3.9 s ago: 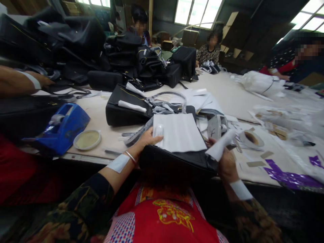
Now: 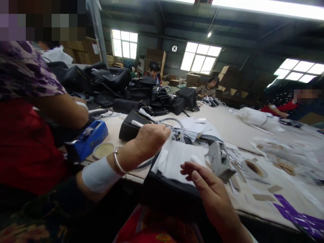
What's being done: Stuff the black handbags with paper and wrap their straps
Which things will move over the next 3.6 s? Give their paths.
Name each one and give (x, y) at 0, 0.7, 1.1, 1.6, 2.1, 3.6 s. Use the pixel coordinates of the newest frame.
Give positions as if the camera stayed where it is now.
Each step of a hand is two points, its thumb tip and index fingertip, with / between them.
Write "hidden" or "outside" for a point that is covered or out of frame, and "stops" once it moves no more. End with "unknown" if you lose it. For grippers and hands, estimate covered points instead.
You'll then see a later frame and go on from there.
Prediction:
plastic-wrapped bag strap: (165, 138) (189, 187) (185, 183) (187, 176) (185, 179) (190, 171)
left hand: (165, 139)/(164, 138) (178, 167)/(179, 174) (176, 144)/(176, 137) (177, 146)/(175, 141) (181, 144)/(179, 142) (198, 154)/(197, 162)
right hand: (194, 171)/(186, 165) (199, 155)/(195, 155) (199, 153)/(194, 152) (201, 151)/(197, 147) (177, 208)/(167, 194) (185, 178)/(180, 186)

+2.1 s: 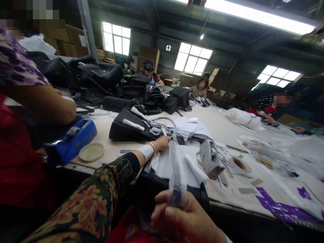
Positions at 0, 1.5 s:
plastic-wrapped bag strap: (177, 179) (183, 171)
left hand: (174, 144)/(172, 142) (190, 154)/(189, 162)
right hand: (169, 211)/(160, 196) (177, 179)/(173, 187)

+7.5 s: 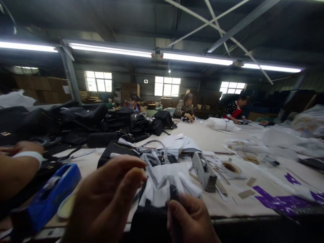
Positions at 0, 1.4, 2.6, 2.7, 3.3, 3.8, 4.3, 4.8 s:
plastic-wrapped bag strap: (171, 189) (162, 177) (155, 182) (157, 182) (156, 185) (155, 180) (162, 184) (163, 186)
left hand: (147, 178)/(150, 177) (162, 177)/(165, 182) (157, 198)/(159, 208) (159, 200)/(160, 208) (160, 206)/(168, 206) (158, 194)/(158, 202) (163, 211)/(166, 217) (165, 203)/(166, 208)
right hand: (171, 196)/(170, 216) (165, 184)/(163, 192) (155, 191)/(164, 202) (156, 192)/(164, 205) (161, 193)/(164, 207) (161, 204)/(158, 215) (161, 198)/(163, 208) (165, 193)/(167, 208)

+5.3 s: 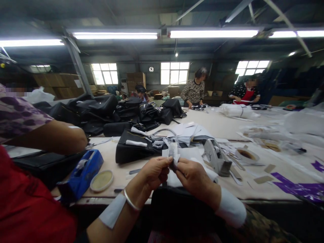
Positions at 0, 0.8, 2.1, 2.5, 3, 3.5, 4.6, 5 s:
plastic-wrapped bag strap: (173, 157) (166, 146) (175, 151) (179, 148) (178, 148) (175, 158) (176, 149) (176, 147)
left hand: (174, 158)/(169, 165) (164, 145)/(162, 153) (175, 150)/(179, 149) (173, 157)/(173, 157) (177, 165)/(174, 161) (174, 163)/(173, 161) (177, 165)/(174, 164) (177, 164)/(174, 165)
right hand: (175, 170)/(175, 175) (169, 154)/(171, 157) (175, 147)/(178, 152) (179, 142)/(184, 146) (178, 143)/(183, 145) (172, 154)/(177, 158) (174, 141)/(179, 143) (174, 140)/(179, 142)

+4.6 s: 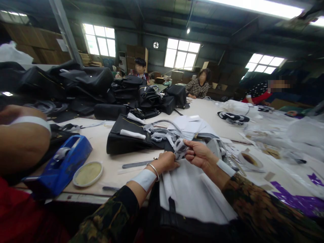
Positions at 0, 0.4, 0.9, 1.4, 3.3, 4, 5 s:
black handbag with white foam sheet: (191, 197) (191, 197) (191, 197) (191, 197) (211, 212) (216, 208) (216, 211)
plastic-wrapped bag strap: (180, 148) (180, 146) (182, 151) (183, 150) (184, 174) (188, 184) (188, 186)
left hand: (179, 166)/(174, 164) (179, 165)/(175, 165) (175, 155)/(178, 157) (177, 161)/(179, 163) (183, 206)/(178, 203) (188, 205)/(187, 209) (192, 203)/(188, 216)
right hand: (181, 140)/(186, 143) (181, 138)/(187, 142) (185, 147)/(190, 148) (185, 146)/(190, 147) (183, 189)/(183, 194) (189, 212)/(182, 218) (188, 216)/(179, 218)

